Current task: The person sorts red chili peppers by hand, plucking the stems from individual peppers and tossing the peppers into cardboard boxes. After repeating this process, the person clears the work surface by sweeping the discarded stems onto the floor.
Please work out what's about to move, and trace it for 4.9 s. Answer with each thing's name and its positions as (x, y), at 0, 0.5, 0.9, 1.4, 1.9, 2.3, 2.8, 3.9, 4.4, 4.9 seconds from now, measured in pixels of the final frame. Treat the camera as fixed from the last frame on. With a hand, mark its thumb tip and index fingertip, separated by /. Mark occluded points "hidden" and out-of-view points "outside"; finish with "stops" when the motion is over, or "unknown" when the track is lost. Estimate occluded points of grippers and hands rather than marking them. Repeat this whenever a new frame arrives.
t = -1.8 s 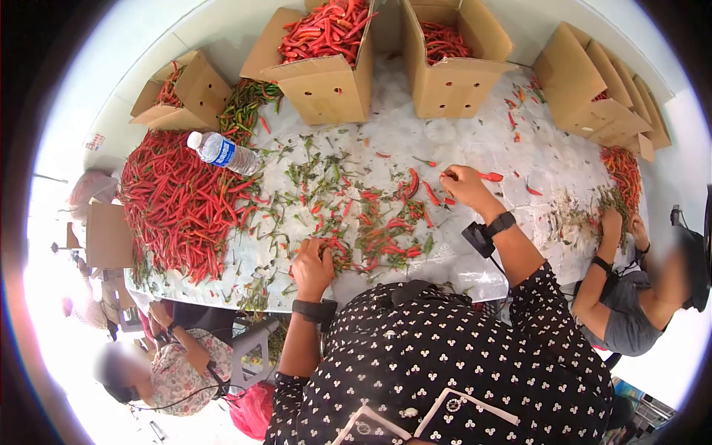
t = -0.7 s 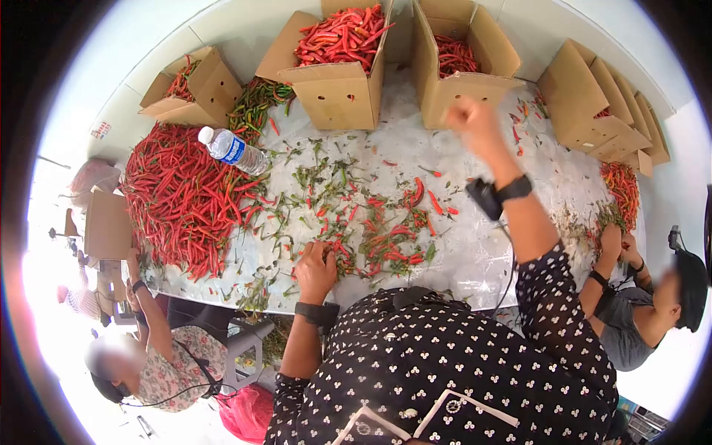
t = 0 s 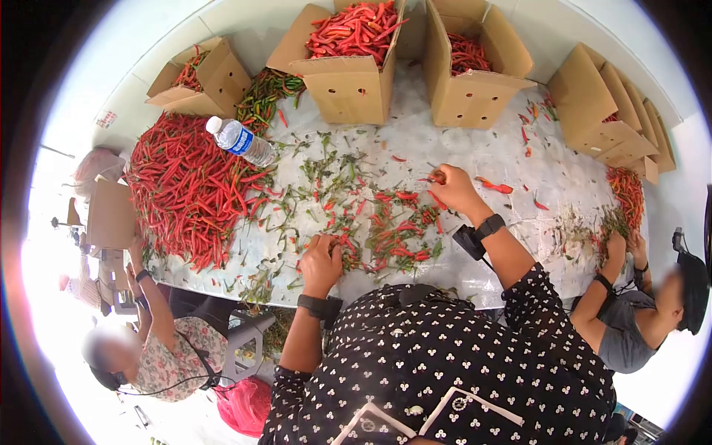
few red chilies: (437, 178) (446, 185) (436, 196) (445, 220) (463, 214) (476, 224) hidden hidden hidden hidden
large red chili: (496, 187) (496, 187) (496, 187) (496, 187) (496, 187) (496, 187) (496, 187) (452, 163) (490, 258) hidden
left hand: (337, 247)/(335, 243) (336, 248)/(334, 244) (337, 248)/(334, 244) (337, 246)/(335, 243) (338, 247)/(335, 243) (337, 247)/(335, 243) (337, 248)/(334, 244) (337, 247)/(335, 244) (338, 246)/(336, 242) (340, 221)/(326, 199)
right hand: (433, 185)/(433, 175) (442, 177)/(444, 183) (436, 200)/(440, 197) (443, 226)/(446, 221) (462, 219)/(468, 215) (472, 234)/(477, 235) (499, 327)/(500, 315) (449, 170)/(454, 167) (479, 264)/(486, 262) (549, 258)/(561, 248)

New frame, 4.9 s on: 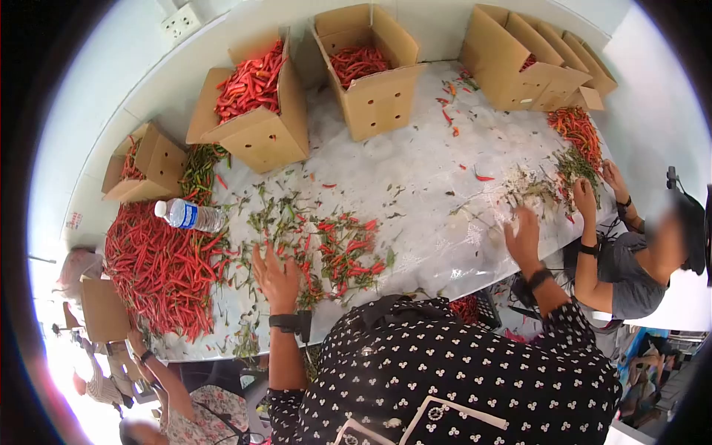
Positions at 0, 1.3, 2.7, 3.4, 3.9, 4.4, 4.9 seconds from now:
pile of chili stems and scraps: (329, 251) (334, 255) (297, 332) (306, 332) hidden hidden hidden
left hand: (290, 261)/(272, 245) (280, 223)/(258, 203) (257, 331)/(250, 322) (276, 308)/(263, 290) (282, 373)/(270, 363) (300, 345)/(298, 340) (263, 287)/(257, 277)
right hand: (507, 226)/(515, 211) (342, 221)/(333, 199) (301, 277)/(292, 254) (286, 308)/(267, 282) (321, 324)/(308, 306) (341, 296)/(331, 275) (309, 311)/(296, 295)

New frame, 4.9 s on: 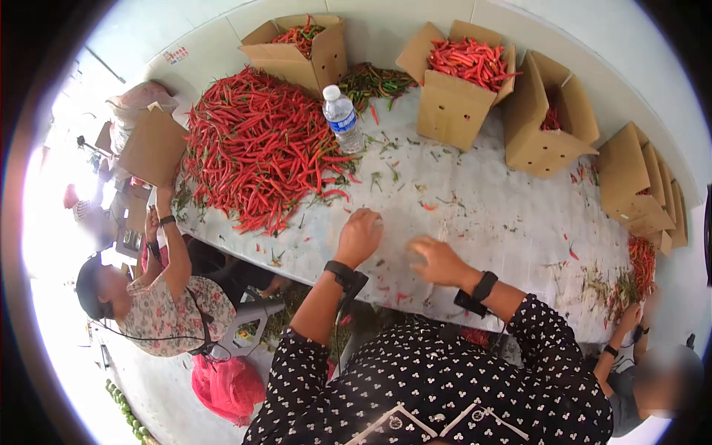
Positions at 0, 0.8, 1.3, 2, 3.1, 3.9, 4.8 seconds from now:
handful of red chilies: hidden hidden hidden hidden (368, 219) (398, 219) (400, 217)
left hand: (380, 228)/(377, 217) (395, 241)/(393, 209) (342, 370)/(342, 362) (344, 372)/(339, 368) (358, 226)/(354, 228) (338, 184)/(336, 168) (342, 200)/(343, 191)
right hand: (414, 274)/(407, 254) (403, 249)/(398, 217) (422, 234)/(420, 225) (341, 173)/(342, 155) (363, 228)/(364, 225) (394, 203)/(391, 208) (396, 204)/(394, 211)

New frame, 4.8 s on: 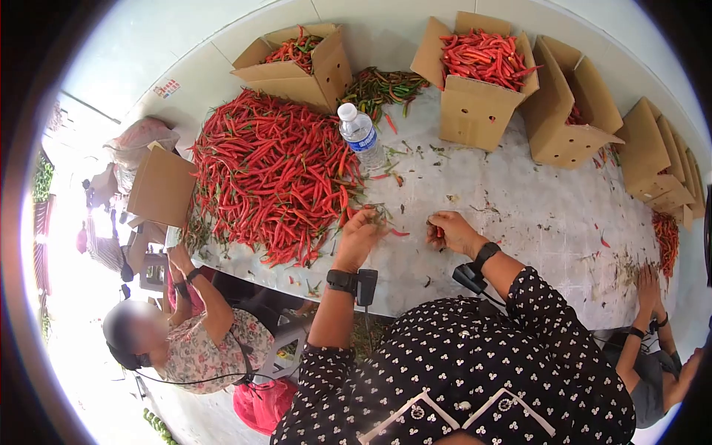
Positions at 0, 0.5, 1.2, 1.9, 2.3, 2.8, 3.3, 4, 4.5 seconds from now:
handful of red chilies: (436, 233) (436, 238) (439, 239) (422, 253) (414, 254) (431, 241) stops
left hand: (376, 225)/(375, 216) (417, 232)/(422, 217) (314, 277)/(310, 268) (402, 241)/(403, 246) (396, 246)/(397, 253) (380, 215)/(381, 202) (375, 201)/(378, 201) (414, 225)/(417, 223) (412, 220)/(414, 217)
right hand: (430, 219)/(429, 227) (432, 224)/(425, 225) (425, 225)/(428, 229) (411, 249)/(405, 250) (410, 260)/(406, 260) (424, 228)/(421, 233) (427, 229)/(423, 231) (419, 235)/(419, 241) (423, 229)/(418, 232)

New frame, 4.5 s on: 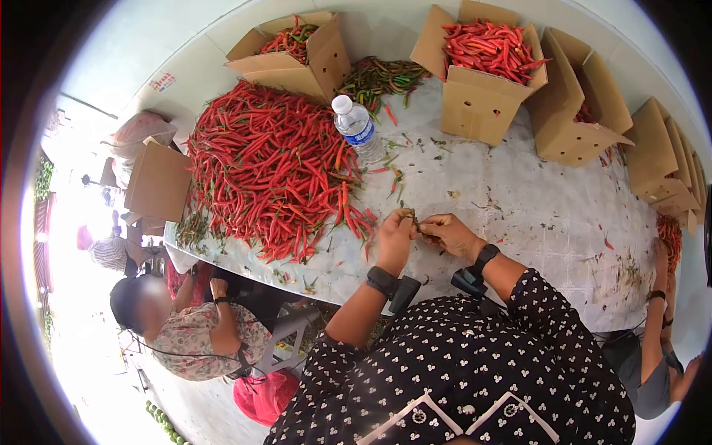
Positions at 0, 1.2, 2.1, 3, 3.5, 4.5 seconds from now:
handful of red chilies: (431, 236) (443, 217) (437, 215) (500, 109) (481, 155) (442, 230)
left hand: (411, 218)/(412, 214) (409, 197)/(404, 195) (416, 205)/(416, 205) (398, 183)/(393, 184) (400, 202)/(404, 206) (285, 344)/(279, 340)
right hand: (422, 226)/(417, 230) (437, 202)/(434, 206) (431, 200)/(430, 205) (506, 98)/(515, 63) (475, 132)/(474, 115) (431, 211)/(434, 220)

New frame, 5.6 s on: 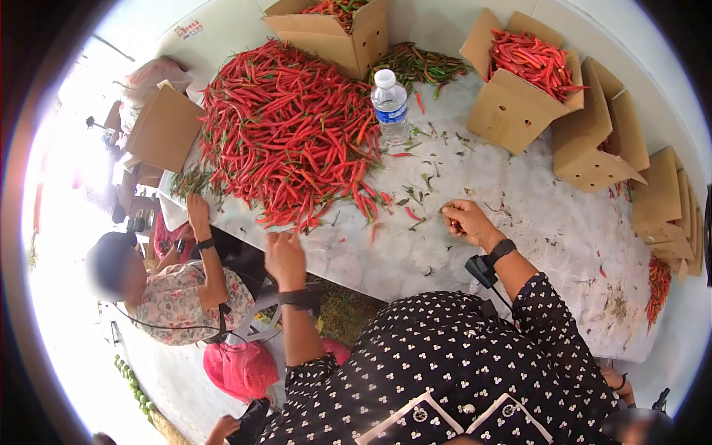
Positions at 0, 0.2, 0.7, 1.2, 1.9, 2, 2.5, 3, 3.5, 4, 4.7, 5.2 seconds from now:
handful of red chilies: (454, 225) (454, 225) (457, 226) (455, 224) (459, 223) (460, 225) (454, 226) (459, 225) (414, 242) (397, 236) (406, 230) (414, 224)
left hand: (297, 233)/(291, 235) (365, 222)/(355, 222) (352, 221)/(345, 224) (407, 169)/(407, 155) (418, 231)/(418, 225) (427, 231)/(424, 222) (439, 223)/(438, 216) (427, 237)/(433, 231) (395, 247)/(393, 242) (308, 287)/(303, 279) (311, 434)/(296, 442) (299, 443)/outside
right hand: (444, 210)/(443, 214) (445, 211)/(443, 216) (447, 210)/(445, 215) (447, 209)/(445, 214) (457, 203)/(444, 204) (455, 208)/(444, 205) (447, 215)/(439, 212) (451, 211)/(445, 211) (402, 230)/(403, 232) (385, 223)/(389, 227) (393, 218)/(398, 225) (402, 209)/(406, 219)

